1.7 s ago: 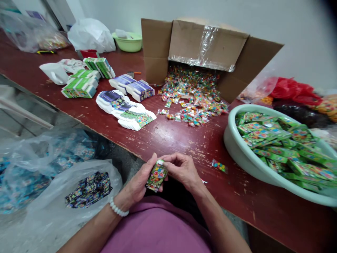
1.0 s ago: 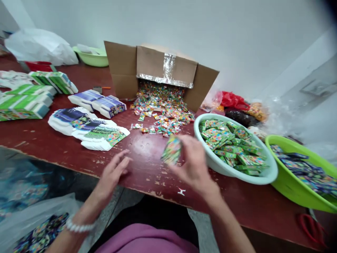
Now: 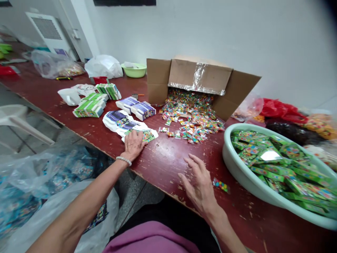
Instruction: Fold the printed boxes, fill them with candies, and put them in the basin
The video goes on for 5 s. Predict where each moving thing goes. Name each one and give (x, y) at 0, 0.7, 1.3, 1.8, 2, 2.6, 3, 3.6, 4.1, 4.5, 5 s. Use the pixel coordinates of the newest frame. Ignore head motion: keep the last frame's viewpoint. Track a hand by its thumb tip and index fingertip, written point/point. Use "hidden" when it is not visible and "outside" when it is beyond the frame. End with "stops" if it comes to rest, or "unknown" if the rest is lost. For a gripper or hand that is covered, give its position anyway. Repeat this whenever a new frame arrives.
green printed candy box: (145, 136) (164, 192) (174, 184) (173, 191) (174, 195) (170, 195) (173, 201) (171, 200) (175, 187) (175, 185) (172, 200)
left hand: (146, 142)/(143, 137) (171, 203)/(178, 203) (182, 205)/(181, 203) (183, 199)/(175, 207) (183, 219)/(176, 213) (178, 213)/(181, 201) (178, 222)/(186, 197) (183, 215)/(176, 216) (182, 199)/(180, 201) (177, 189)/(170, 176) (171, 184)/(169, 181)
right hand: (183, 174)/(183, 159) (169, 174)/(166, 166) (174, 187)/(177, 173) (178, 196)/(178, 192) (174, 201)/(177, 187) (180, 217)/(167, 170) (173, 225)/(170, 172) (172, 208)/(172, 171) (178, 183)/(177, 192) (177, 183)/(183, 172) (177, 182)/(176, 182)

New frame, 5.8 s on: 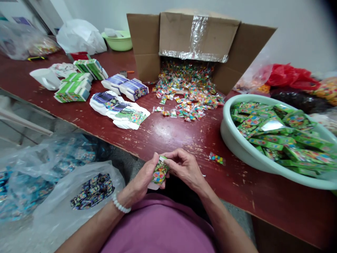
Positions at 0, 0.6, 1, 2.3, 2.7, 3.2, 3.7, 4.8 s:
green printed candy box: (160, 173) (155, 161) (145, 150) (165, 168) (162, 165) (161, 170) (159, 172) hidden
small clear candy packet: (173, 115) (173, 115) (170, 113) (172, 153) hidden hidden hidden hidden
left hand: (159, 153)/(172, 158) (158, 149)/(161, 148) (149, 144)/(145, 141) (169, 173)/(172, 161) (165, 150)/(171, 154) (162, 146)/(173, 158) (164, 151)/(172, 157) (137, 124)/(130, 119)
right hand: (165, 160)/(165, 161) (164, 139)/(162, 143) (169, 122)/(169, 115) (170, 150)/(166, 146) (172, 154)/(175, 142) (167, 161)/(163, 161) (165, 163)/(163, 164) (216, 144)/(250, 121)

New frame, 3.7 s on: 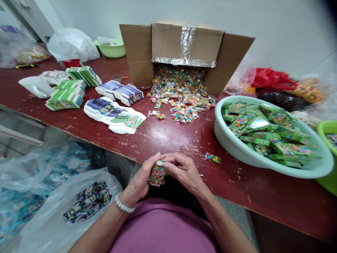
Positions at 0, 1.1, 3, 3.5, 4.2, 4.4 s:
green printed candy box: (131, 122) (133, 121) (159, 181) (164, 178) (163, 169) (164, 171)
left hand: (161, 154)/(170, 159) (134, 129)/(127, 125) (157, 189)/(174, 182) (163, 187)/(181, 179) (172, 172)/(170, 184) (169, 172)/(172, 185)
right hand: (163, 166)/(161, 166) (210, 144)/(238, 121) (163, 163)/(162, 144) (169, 174)/(169, 158) (169, 169)/(171, 167) (171, 162)/(173, 153)

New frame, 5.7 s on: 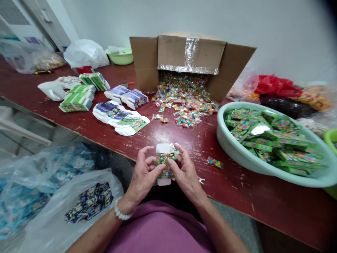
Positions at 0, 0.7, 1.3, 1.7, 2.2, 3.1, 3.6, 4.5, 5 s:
green printed candy box: (165, 166) (163, 178) (162, 176) (160, 175) (154, 175) (141, 158) (157, 177) (154, 174) (154, 179)
small clear candy packet: (164, 120) (164, 120) (164, 120) (164, 120) (164, 120) (166, 129) (162, 159) hidden hidden
left hand: (166, 164)/(155, 150) (166, 166)/(164, 159) (163, 157)/(173, 162) (163, 159)/(172, 166) (156, 157)/(166, 157) (139, 152)/(136, 150) (159, 182)/(161, 166) (152, 158)/(160, 162) (157, 156)/(164, 168)
right hand: (169, 159)/(171, 148) (169, 162)/(169, 160) (168, 164)/(165, 163) (166, 162)/(165, 162) (161, 169)/(156, 168) (167, 124)/(167, 130) (164, 155)/(166, 159) (165, 162)/(165, 154) (160, 167)/(155, 167)

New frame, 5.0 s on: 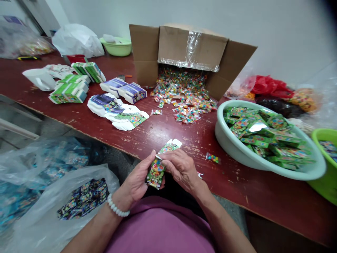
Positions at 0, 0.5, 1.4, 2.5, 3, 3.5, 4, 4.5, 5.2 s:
green printed candy box: (170, 148) (170, 148) (171, 150) (170, 165) (171, 164) (165, 171) (165, 178) (167, 178) (163, 163)
left hand: (158, 151)/(165, 163) (159, 151)/(166, 158) (167, 147)/(163, 141) (174, 174)/(180, 175) (174, 168)/(179, 179) (176, 178)/(174, 182) (173, 193)/(171, 190) (176, 191)/(176, 191) (177, 175)/(171, 162)
right hand: (162, 162)/(156, 161) (161, 158)/(160, 160) (264, 119)/outside (175, 157)/(173, 139) (173, 166)/(172, 154) (176, 170)/(174, 169) (170, 179)/(171, 167) (169, 192)/(157, 158) (168, 156)/(165, 161)

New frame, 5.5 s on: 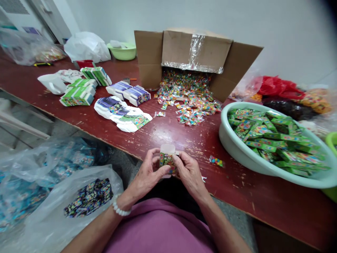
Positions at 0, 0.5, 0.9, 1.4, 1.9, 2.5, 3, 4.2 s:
green printed candy box: (168, 162) (166, 175) (166, 175) (163, 177) (162, 174) (161, 174) (159, 172) (155, 167)
left hand: (170, 166)/(164, 153) (165, 164)/(168, 158) (166, 163)/(168, 160) (166, 164)/(165, 156) (165, 154)/(171, 153) (166, 157)/(171, 152) (165, 158)/(170, 153) (158, 151)/(166, 149)
right hand: (172, 156)/(167, 155) (172, 159)/(169, 163) (171, 161)/(173, 159) (171, 161)/(171, 162) (167, 162)/(167, 162) (168, 160)/(168, 163) (165, 158)/(168, 161) (163, 153)/(164, 159)

